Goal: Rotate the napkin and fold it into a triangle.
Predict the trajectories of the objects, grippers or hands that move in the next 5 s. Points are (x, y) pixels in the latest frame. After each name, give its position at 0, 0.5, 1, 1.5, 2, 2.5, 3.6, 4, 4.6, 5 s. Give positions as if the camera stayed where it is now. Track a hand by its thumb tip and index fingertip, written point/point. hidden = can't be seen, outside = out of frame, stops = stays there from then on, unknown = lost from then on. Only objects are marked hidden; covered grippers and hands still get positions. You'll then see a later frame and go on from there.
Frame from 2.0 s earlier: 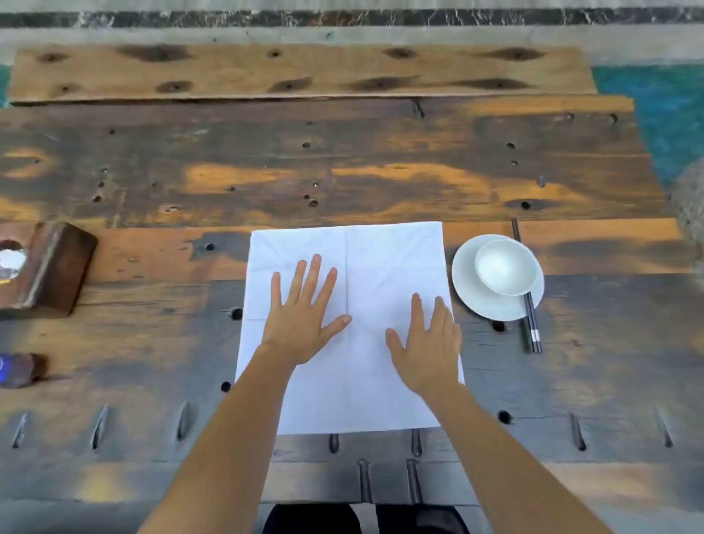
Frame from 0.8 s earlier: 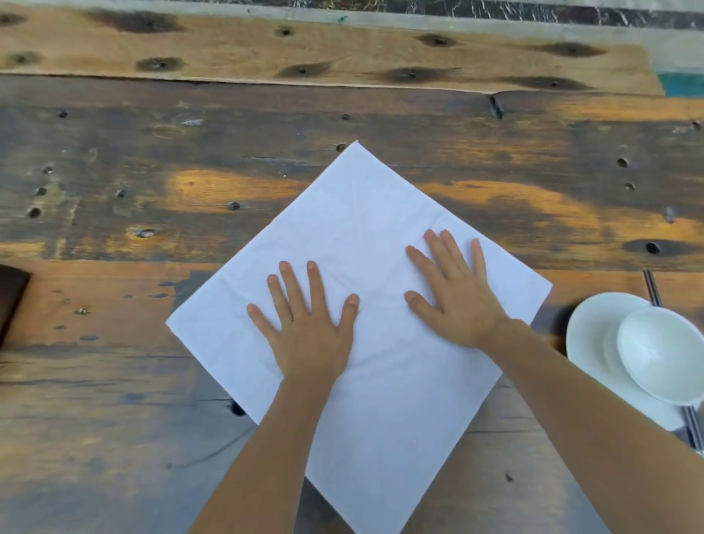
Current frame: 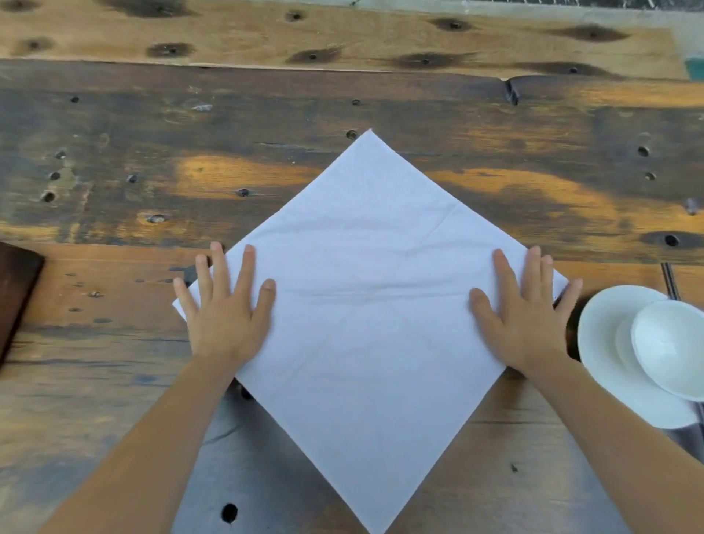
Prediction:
white cloth napkin: (372, 303) (372, 300) (370, 294) (372, 302) (375, 303) (374, 306) (377, 331) (366, 343) (356, 297) (357, 280)
left hand: (265, 280)/(246, 248) (396, 207)/(398, 174) (397, 181)/(392, 149) (335, 306)/(320, 264) (355, 438)/(335, 366) (386, 513)/(353, 414) (349, 447)/(355, 476) (341, 383)/(344, 403) (322, 250)/(312, 275) (328, 204)/(326, 220)
right hand: (478, 289)/(501, 255) (364, 281)/(397, 244) (351, 328)/(367, 279) (429, 295)/(445, 256) (389, 398)/(399, 343) (375, 468)/(383, 403) (389, 457)/(389, 462) (394, 378)/(389, 382) (375, 239)/(371, 245) (372, 193)/(371, 206)

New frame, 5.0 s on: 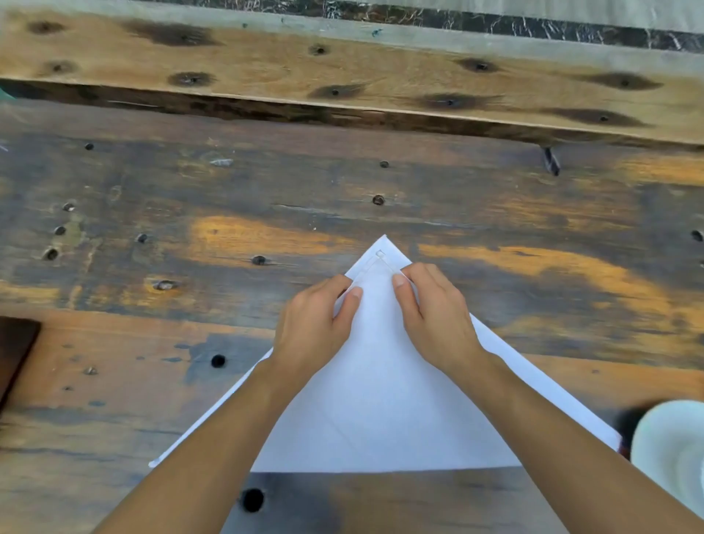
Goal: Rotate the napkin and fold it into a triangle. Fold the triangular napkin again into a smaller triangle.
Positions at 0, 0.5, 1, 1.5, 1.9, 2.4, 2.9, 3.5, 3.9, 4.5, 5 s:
white cloth napkin: (382, 380) (383, 370) (384, 368) (369, 393) (373, 379) (379, 364) (384, 373) (389, 373) (388, 374) (345, 383) (343, 374)
left hand: (353, 287)/(349, 302) (357, 262)/(341, 286) (358, 304)/(342, 275) (349, 400)/(323, 342) (353, 380)/(325, 328) (368, 496)/(354, 430) (361, 487)/(342, 429) (328, 473)/(301, 416) (206, 462)/(171, 416) (211, 458)/(180, 416) (214, 448)/(183, 411)
right hand: (402, 278)/(399, 290) (403, 252)/(405, 267) (402, 251)/(408, 266) (384, 282)/(392, 255) (380, 314)/(402, 272) (333, 492)/(356, 414) (406, 497)/(435, 420) (524, 470)/(560, 420) (514, 459)/(556, 416) (180, 495)/(228, 411) (278, 476)/(315, 400)

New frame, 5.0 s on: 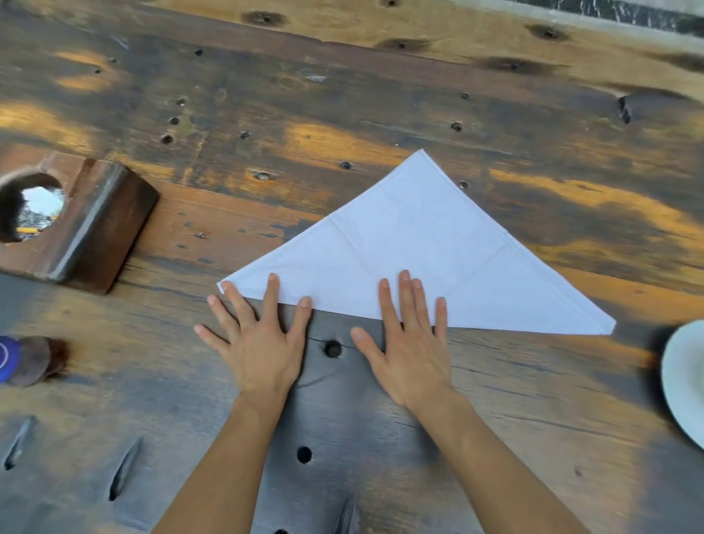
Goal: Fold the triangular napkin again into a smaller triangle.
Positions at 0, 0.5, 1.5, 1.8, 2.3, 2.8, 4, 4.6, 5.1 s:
white cloth napkin: (418, 259) (419, 259) (417, 257) (424, 257) (469, 273) (476, 274) (491, 285) (481, 289) (423, 292)
left hand: (304, 303)/(273, 279) (314, 296)/(273, 281) (430, 282)/(407, 238) (430, 282)/(414, 236) (456, 292)/(466, 246) (473, 310)/(464, 266) (574, 495)/(540, 462) (498, 471)/(508, 463) (319, 477)/(314, 462)
right hand: (358, 328)/(389, 280) (526, 320)/(562, 292) (511, 270)/(527, 233) (515, 280)/(539, 248) (508, 364)/(550, 342) (497, 345)/(515, 299) (558, 448)/(554, 444) (532, 447)/(523, 433) (393, 412)/(379, 390)

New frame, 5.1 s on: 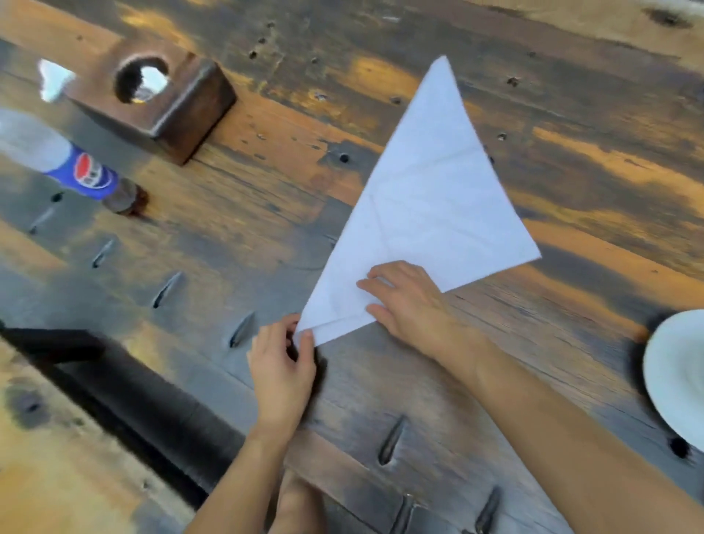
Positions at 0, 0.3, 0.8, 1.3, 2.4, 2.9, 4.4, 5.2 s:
white cloth napkin: (429, 209) (414, 217) (414, 218) (417, 221) (427, 230) (423, 232) (441, 245) (444, 245)
left hand: (303, 334)/(302, 322) (295, 336)/(293, 332) (287, 340)/(292, 336) (288, 345)/(290, 338) (282, 341)/(286, 340) (282, 343)/(284, 340) (288, 371)/(293, 354) (279, 359)/(292, 366)
right hand: (376, 306)/(369, 285) (359, 313)/(359, 304) (377, 311)/(368, 300) (419, 306)/(415, 290) (477, 293)/(471, 277) (527, 289)/(521, 276) (343, 242)/(343, 211) (426, 115)/(434, 88)

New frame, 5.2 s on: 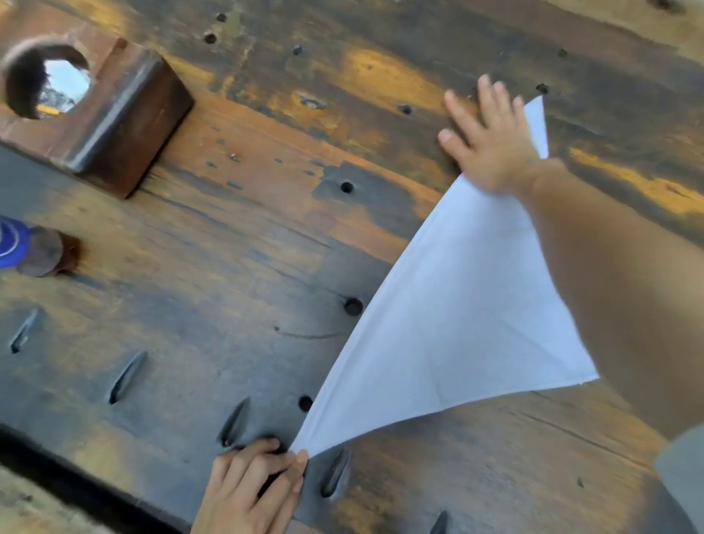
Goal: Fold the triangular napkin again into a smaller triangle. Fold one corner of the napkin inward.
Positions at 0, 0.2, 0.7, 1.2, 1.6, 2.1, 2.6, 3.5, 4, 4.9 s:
white cloth napkin: (484, 308) (470, 316) (469, 311) (520, 288) (518, 277) (555, 260) (509, 243) (498, 244) (499, 246) (489, 247)
left hand: (290, 465)/(303, 461) (301, 479)/(300, 454) (434, 336)/(477, 288) (513, 338)/(508, 276) (496, 442)/(508, 403) (561, 318)/(547, 327) (487, 284)/(482, 280) (457, 307)/(458, 311) (464, 305)/(471, 282) (468, 379)/(463, 318)
right hand: (446, 131)/(452, 95) (456, 114)/(470, 76) (487, 332)/(525, 303) (544, 378)/(570, 358) (525, 478)/(538, 483) (633, 333)/(632, 305) (617, 227)/(609, 251) (611, 233)/(611, 247) (530, 259)/(539, 224) (581, 243)/(586, 220)

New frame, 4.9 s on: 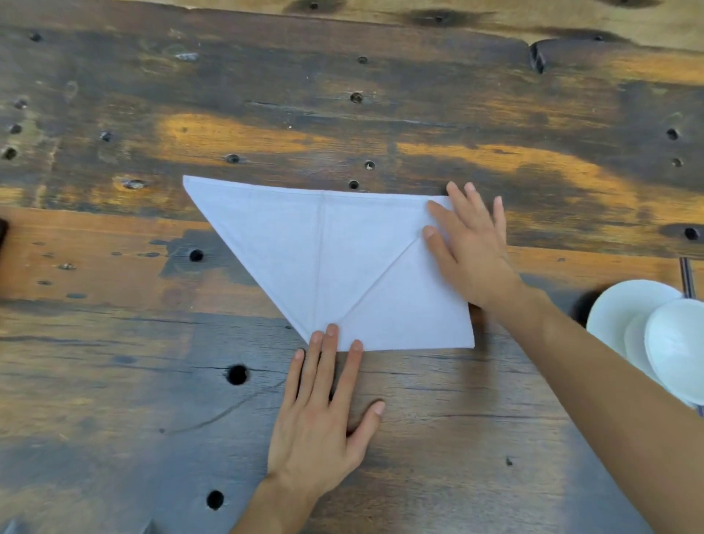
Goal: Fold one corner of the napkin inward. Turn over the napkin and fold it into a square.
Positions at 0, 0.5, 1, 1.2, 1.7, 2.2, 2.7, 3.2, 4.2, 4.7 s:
white cloth napkin: (352, 264) (358, 266) (357, 263) (360, 265) (358, 264) (361, 271) (389, 322) (395, 327) (390, 317) (388, 352)
left hand: (374, 400)/(350, 341) (373, 397)/(354, 340) (374, 397)/(357, 341) (376, 398)/(361, 343) (372, 397)/(359, 344) (371, 394)/(354, 347) (331, 376)/(298, 325) (350, 408)/(324, 333) (417, 187)/(423, 187) (315, 280)/(329, 263)
right hand: (431, 230)/(433, 205) (468, 216)/(468, 216) (465, 222)/(468, 215) (459, 223)/(467, 199) (425, 256)/(426, 214) (449, 248)/(469, 207) (412, 476)/(432, 407) (423, 503)/(435, 434) (443, 168)/(444, 151) (483, 332)/(475, 324)

